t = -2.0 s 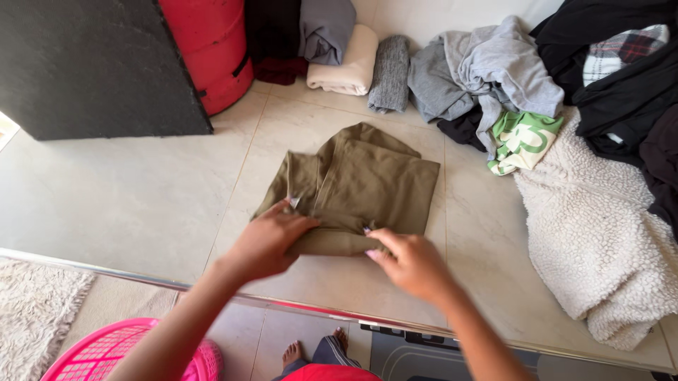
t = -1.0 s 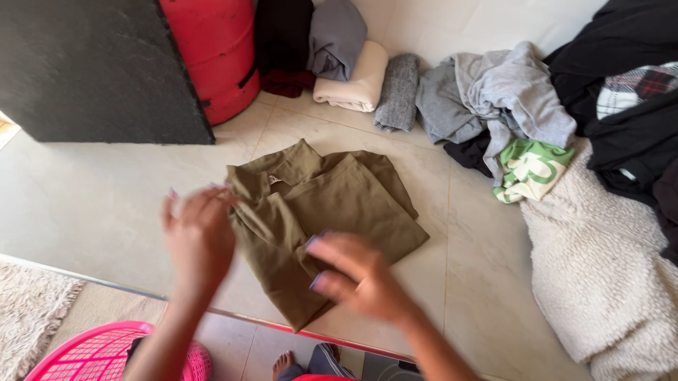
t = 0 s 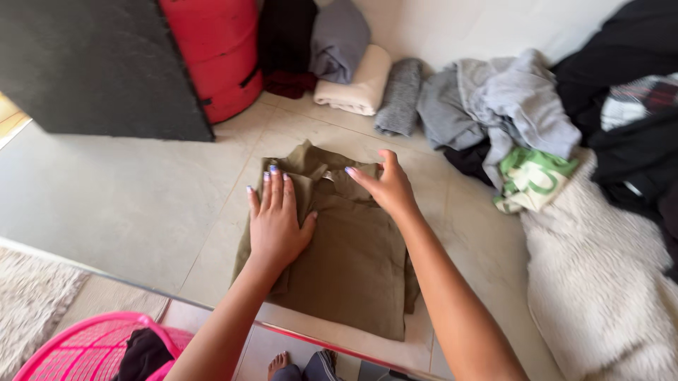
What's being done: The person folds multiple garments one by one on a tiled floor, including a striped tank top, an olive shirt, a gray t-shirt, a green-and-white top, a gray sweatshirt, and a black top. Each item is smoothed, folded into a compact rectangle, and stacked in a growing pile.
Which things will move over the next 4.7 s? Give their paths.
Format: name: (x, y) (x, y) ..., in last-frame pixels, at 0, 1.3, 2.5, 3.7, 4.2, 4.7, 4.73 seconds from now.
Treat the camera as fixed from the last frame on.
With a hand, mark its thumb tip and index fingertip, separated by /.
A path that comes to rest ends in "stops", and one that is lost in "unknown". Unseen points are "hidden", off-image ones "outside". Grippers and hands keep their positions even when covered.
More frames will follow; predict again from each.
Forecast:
olive shirt: (331, 243) (336, 243) (334, 227) (329, 196) (338, 196) (345, 199) (345, 198)
left hand: (314, 214)/(290, 178) (301, 217)/(311, 192) (334, 284)/(358, 226) (296, 222)/(283, 215) (268, 255)/(283, 197) (301, 214)/(287, 220) (301, 207)/(286, 219)
right hand: (351, 172)/(381, 150) (330, 200)/(322, 182) (408, 294)/(396, 261) (315, 261)/(314, 210) (385, 246)/(370, 229) (394, 210)/(400, 233) (394, 208)/(401, 231)

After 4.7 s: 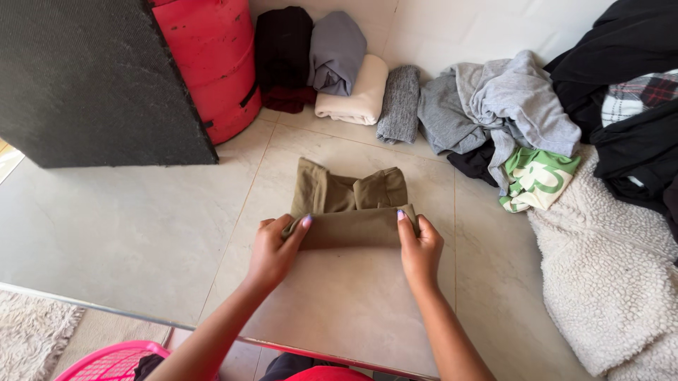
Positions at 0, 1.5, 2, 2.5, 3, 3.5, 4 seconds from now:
olive shirt: (352, 212) (342, 190) (416, 74) (421, 70) (378, 83) (313, 109) (312, 115)
light gray sweatshirt: (519, 106) (519, 106) (519, 106) (519, 106) (519, 106) (519, 106) (508, 92)
left hand: (310, 225)/(295, 238) (325, 211)/(326, 168) (375, 75)/(391, 47) (380, 61)/(397, 35) (343, 110)/(360, 90) (277, 130)/(293, 100) (323, 148)/(340, 109)
right hand: (401, 217)/(409, 238) (364, 219)/(365, 175) (444, 109)/(451, 68) (444, 100)/(458, 64) (415, 82)/(414, 49) (348, 127)/(328, 104) (533, 117)/(548, 92)

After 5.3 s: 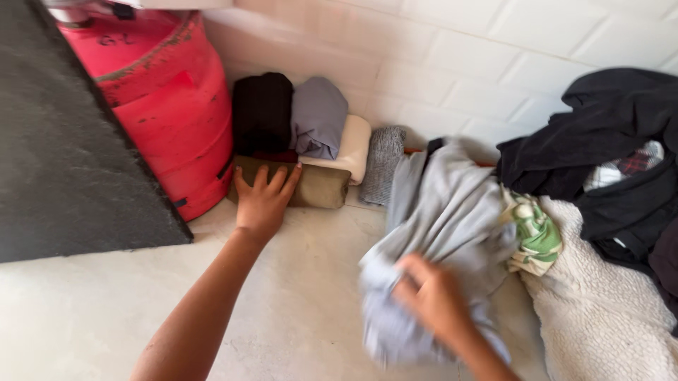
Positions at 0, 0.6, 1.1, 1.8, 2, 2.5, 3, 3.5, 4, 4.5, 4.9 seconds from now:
olive shirt: (291, 183) (291, 187) (291, 184) (351, 204) (414, 181) (455, 167) (444, 175) stops
gray V-neck t-shirt: (405, 190) (385, 225) (384, 258) (384, 258) (384, 258) (384, 258) (387, 250) (275, 253) (272, 253) (298, 262) (334, 282)
light gray sweatshirt: (440, 254) (388, 322) (391, 318) (391, 318) (391, 318) (391, 318) (369, 344) (407, 339) (430, 285) (610, 144) (571, 157)
green-and-white top: (533, 235) (505, 265) (505, 292) (505, 292) (505, 292) (505, 292) (505, 292) (505, 292) (505, 292) (505, 292) (503, 330)
small black garment: hidden (431, 220) (448, 251) (448, 251) (448, 251) (448, 251) (448, 251) (448, 251) hidden hidden hidden
left hand: (275, 199)/(295, 165) (275, 209)/(295, 173) (289, 208)/(297, 169) (349, 220)/(348, 183) (410, 201)/(430, 169) (416, 177)/(446, 155) (340, 269)/(353, 258) (273, 284)/(242, 243) (268, 273)/(273, 261) (274, 261)/(275, 259) (304, 258)/(311, 260)
right hand: (400, 284)/(399, 270) (422, 276)/(444, 260) (384, 167)/(410, 158) (386, 201)/(390, 196) (448, 177)/(458, 172) (476, 180)/(492, 172) (414, 338)/(416, 283) (481, 356)/(459, 275) (525, 255)/(535, 223) outside (486, 298)/(481, 265)

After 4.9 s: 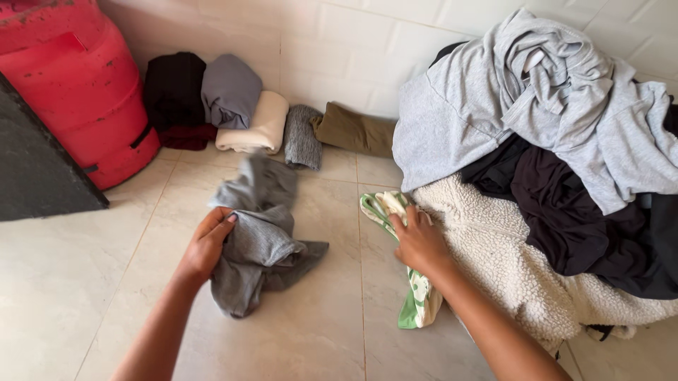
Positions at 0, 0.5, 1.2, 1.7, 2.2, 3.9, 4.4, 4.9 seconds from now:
gray V-neck t-shirt: (260, 235) (286, 209) (261, 314) (256, 325) (225, 359) (288, 55) (238, 317) (238, 311)
green-and-white top: (411, 259) (544, 47) (525, 118) stops
left hand: (229, 215)/(238, 217) (222, 175)/(244, 168) (207, 245)/(191, 231) (191, 226)/(191, 231) (131, 189)/(135, 199) unknown
right hand: (404, 239)/(398, 211) (524, 73)/(527, 50) (317, 266)/(325, 244) (299, 260)/(302, 242) (276, 280)/(262, 227) (636, 55)/(638, 18) (382, 322)/(384, 301) (362, 225)/(367, 223)

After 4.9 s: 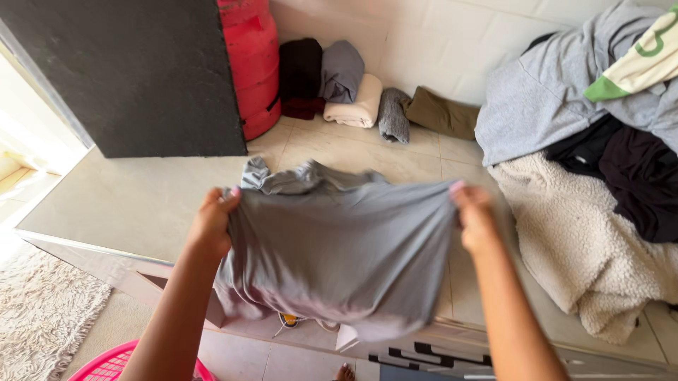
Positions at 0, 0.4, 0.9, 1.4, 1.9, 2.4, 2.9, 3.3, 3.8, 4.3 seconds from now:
gray V-neck t-shirt: (339, 249) (349, 241) (389, 160) (356, 108) (360, 230) (359, 246) (362, 241) (356, 233) (364, 235) (368, 236)
left hand: (241, 193)/(238, 196) (243, 163)/(250, 166) (267, 39)/(266, 49) (228, 118)/(234, 124) (230, 249)/(219, 241) (257, 193)/(250, 190) (305, 170)/(294, 161) (298, 159)/(302, 154) (316, 152)/(306, 150) (338, 173)/(325, 148)
right hand: (450, 191)/(451, 192) (477, 172)/(472, 164) (539, 67)/(537, 66) (531, 175)/(532, 188) (490, 308)/(498, 305) (442, 208)/(450, 201) (408, 185)/(416, 187) (431, 191)/(437, 192) (446, 197)/(458, 187) (451, 196)/(451, 188)

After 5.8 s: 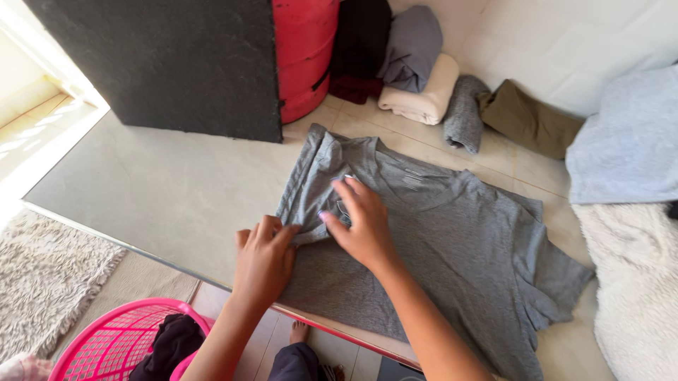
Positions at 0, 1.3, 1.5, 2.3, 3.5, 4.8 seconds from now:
gray V-neck t-shirt: (418, 254) (401, 266) (393, 257) (395, 252) (413, 248) (385, 221)
left hand: (294, 249)/(297, 228) (379, 214)/(388, 188) (497, 305)/(513, 264) (458, 222)/(447, 188) (380, 221)/(388, 177) (313, 264)/(301, 263)
right hand: (334, 217)/(341, 190) (531, 271)/(559, 261) (538, 306)/(587, 309) (490, 369)/(492, 358) (449, 289)/(461, 250) (473, 209)/(481, 197)

